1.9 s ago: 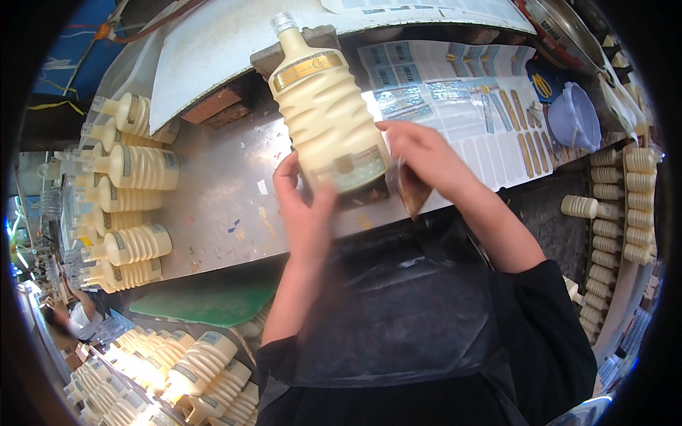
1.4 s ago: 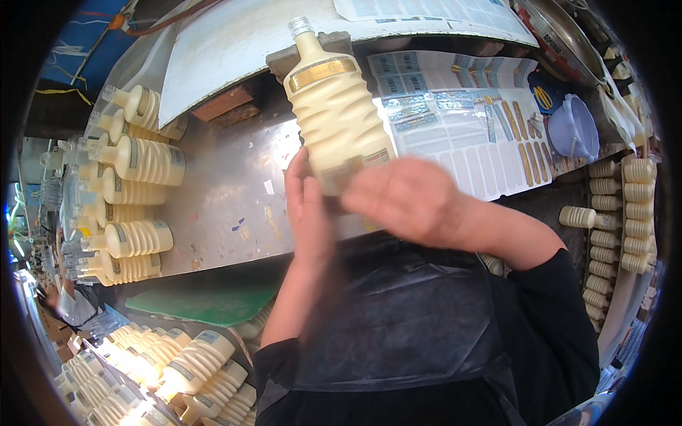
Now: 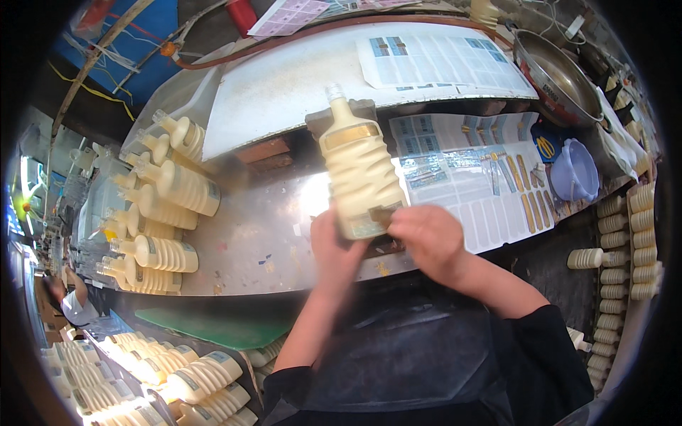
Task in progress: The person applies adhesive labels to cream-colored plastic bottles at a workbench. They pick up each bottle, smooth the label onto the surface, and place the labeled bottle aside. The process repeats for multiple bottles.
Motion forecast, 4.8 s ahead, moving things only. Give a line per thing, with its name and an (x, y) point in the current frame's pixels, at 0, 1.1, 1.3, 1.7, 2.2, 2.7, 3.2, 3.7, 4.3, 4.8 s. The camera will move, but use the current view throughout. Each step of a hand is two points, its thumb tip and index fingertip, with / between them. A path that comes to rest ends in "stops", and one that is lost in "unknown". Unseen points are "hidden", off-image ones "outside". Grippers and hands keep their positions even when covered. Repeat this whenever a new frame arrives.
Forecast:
cream ribbed bottle with gold label: (360, 173) (370, 161) (367, 164) (366, 168) (365, 171) (356, 172) (355, 171) (352, 170) (350, 168) (354, 181)
brown flat scraper: (384, 216) (386, 209) (390, 208) (419, 195) (412, 211) (407, 225) (410, 226) (399, 228) (398, 227) (374, 157)
left hand: (368, 235)/(336, 198) (393, 222)/(364, 193) (386, 224)/(361, 192) (394, 223)/(358, 190) (382, 229)/(354, 195) (373, 235)/(342, 198) (345, 213)/(329, 192) (340, 210)/(329, 190) (341, 213)/(329, 195) (313, 132)/(319, 129)
right hand: (404, 229)/(395, 223) (405, 225)/(392, 213) (410, 227)/(397, 210) (429, 200)/(425, 188) (390, 261)/(377, 247) (416, 211)/(420, 195) (418, 212)/(420, 202) (408, 213)/(407, 201) (405, 212)/(406, 200) (376, 133)/(375, 124)

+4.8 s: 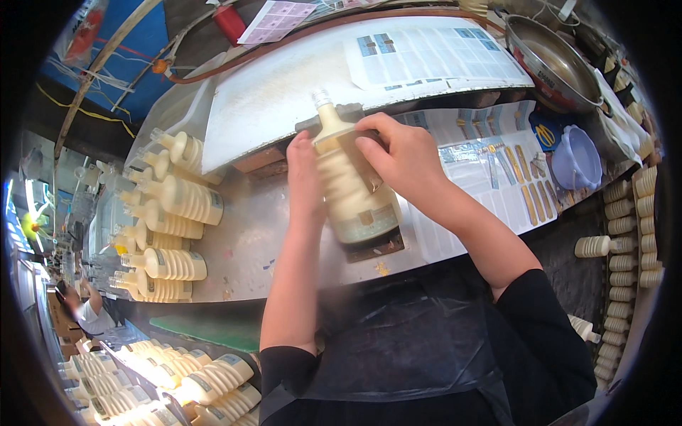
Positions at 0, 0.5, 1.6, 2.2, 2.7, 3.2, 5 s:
cream ribbed bottle with gold label: (352, 183) (353, 196) (178, 254) (192, 197) (186, 255) stops
brown flat scraper: (364, 162) (334, 166) (587, 240) (576, 334) (581, 324) (591, 299) (494, 235)
cream ribbed bottle: (581, 328) (581, 328) (581, 328) (570, 330) (569, 330) (560, 258) (354, 166)
left hand: (305, 140)/(312, 135) (314, 128)/(326, 124) (149, 241)/(151, 259) (158, 155)/(139, 156) (325, 86)/(315, 72) (495, 249)/(513, 198) (404, 209)/(398, 173)
right hand: (365, 138)/(364, 128) (361, 188)/(350, 175) (596, 210)/(593, 211) (592, 323)/(598, 334) (583, 330)/(581, 333) (585, 256)/(586, 252) (498, 206)/(494, 193)

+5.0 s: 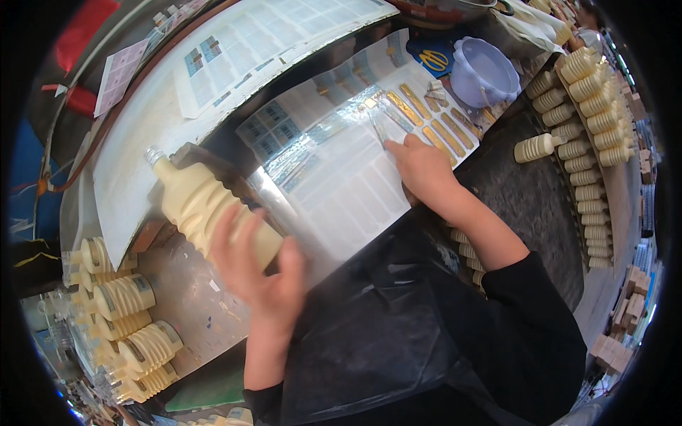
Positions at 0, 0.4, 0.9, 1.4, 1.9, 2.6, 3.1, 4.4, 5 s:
brown flat scraper: (410, 194) (409, 196) (439, 225) (418, 244) (253, 193) (256, 190) (261, 188) (264, 183) (265, 194)
cream ribbed bottle: (213, 213) (219, 225) (219, 225) (219, 225) (219, 225) (229, 221) (232, 219) (231, 221) (234, 217)
long blue-gray label strip: (379, 130) (375, 173) (397, 184) (356, 199) (191, 193) (202, 189) (205, 189) (205, 193) (208, 189)
left hand: (276, 239)/(245, 211) (370, 226)/(369, 197) (374, 231)/(373, 198) (335, 217)/(352, 199) (173, 215)/(180, 218) (181, 206)/(179, 200) (183, 207)/(180, 201) (173, 215)/(178, 203) (180, 206)/(181, 199)
right hand: (401, 161)/(392, 149) (398, 168)/(380, 150) (423, 193)/(427, 202) (376, 208)/(380, 206) (204, 171)/(213, 176) (211, 165)/(219, 170) (214, 166)/(223, 168) (210, 161)/(215, 163) (212, 166)/(217, 163)

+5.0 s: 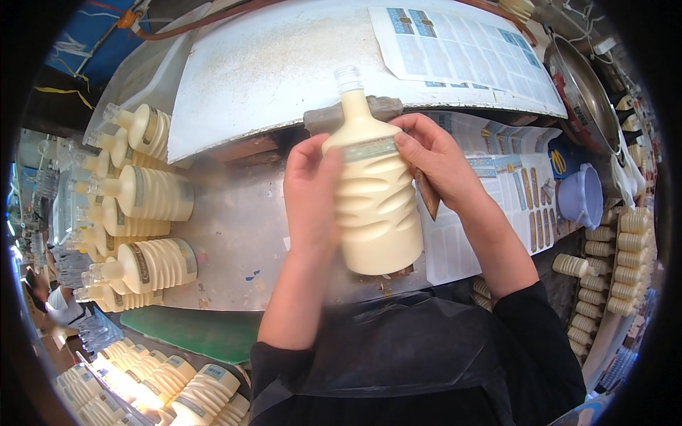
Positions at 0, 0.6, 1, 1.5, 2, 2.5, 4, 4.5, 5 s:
brown flat scraper: (427, 194) (433, 187) (435, 190) (433, 201) (423, 203) (423, 196) (431, 134) (394, 117) (354, 101)
long blue-gray label strip: (368, 149) (368, 149) (369, 149) (354, 154) (356, 155) (357, 153) (374, 148) (381, 147) (355, 152)
left hand: (331, 146)/(327, 137) (307, 153)/(319, 136) (316, 159)/(322, 141) (308, 161)/(308, 141) (320, 155)/(314, 140) (320, 154)/(315, 139) (310, 146)/(331, 137) (301, 152)/(332, 138) (298, 151)/(331, 139)
right hand: (395, 134)/(387, 130) (404, 131)/(389, 132) (408, 144)/(388, 130) (405, 143)/(388, 127) (385, 144)/(383, 133) (396, 136)/(388, 130) (432, 125)/(426, 110) (370, 215)/(349, 198) (365, 106)/(362, 69)

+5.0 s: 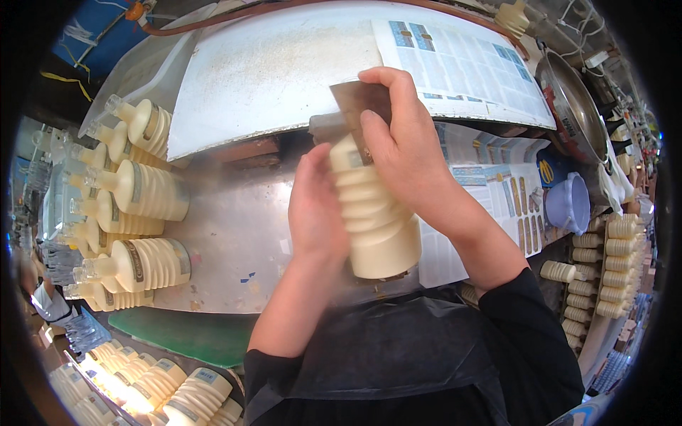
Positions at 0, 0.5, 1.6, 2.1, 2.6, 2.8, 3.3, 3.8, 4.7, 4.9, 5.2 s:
brown flat scraper: (360, 109) (389, 119) (424, 241) (414, 212) (413, 210) (415, 209) (412, 207) (340, 105) (353, 100) (367, 105) (385, 112)
cream ribbed bottle: (373, 202) (372, 198) (357, 207) (373, 199) (375, 202) (376, 200) (375, 200) (376, 212) (373, 210) (379, 224) (366, 201)
long blue-gray label strip: (356, 158) (361, 160) (337, 176) (359, 168) (363, 164) (368, 162) (367, 161) (361, 160) (351, 159) stops
left hand: (302, 154)/(333, 145) (333, 155)/(329, 146) (300, 152)/(317, 143) (331, 153)/(330, 144) (347, 150)/(335, 141) (357, 153)/(338, 142) (351, 148)/(341, 140) (326, 151)/(343, 143) (312, 156)/(347, 145) (299, 157)/(334, 141) (323, 155)/(336, 147)
right hand: (370, 114)/(369, 79) (396, 123)/(401, 88) (407, 173)/(388, 151) (383, 152)/(382, 154) (383, 149)/(382, 150) (383, 151)/(383, 149) (380, 149)/(386, 149) (365, 110)/(362, 79) (364, 115)/(364, 87) (310, 143)/(314, 109) (394, 122)/(398, 96)

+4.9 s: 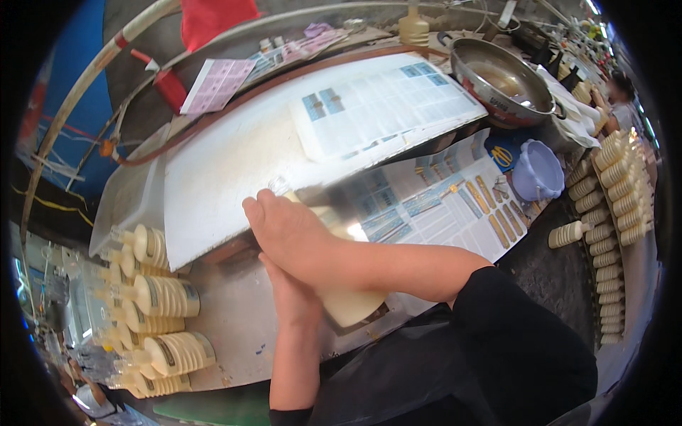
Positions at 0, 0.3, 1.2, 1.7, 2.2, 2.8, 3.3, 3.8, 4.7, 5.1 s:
brown flat scraper: (293, 192) (312, 189) (412, 109) (458, 171) (456, 200) (431, 259) (402, 312) stops
cream ribbed bottle: (341, 279) (330, 263) (322, 269) (324, 268) (327, 259) stops
long blue-gray label strip: (303, 235) (307, 233) (297, 246) (300, 242) (305, 222) stops
small blue rectangular label: hidden (413, 70) (404, 72) (430, 119) (424, 176) (353, 311) stops
left hand: (258, 250)/(286, 226) (281, 240)/(293, 228) (320, 289)/(287, 262) (321, 286)/(289, 261) (356, 309)/(301, 284) (335, 291)/(295, 274) (336, 300)/(297, 278) stops
right hand: (265, 235)/(257, 210) (322, 194)/(318, 171) (410, 82)/(410, 76) (438, 136)/(438, 134) (432, 169)/(431, 167) (369, 317)/(366, 312) (370, 283)/(369, 255) (356, 287)/(364, 255) stops

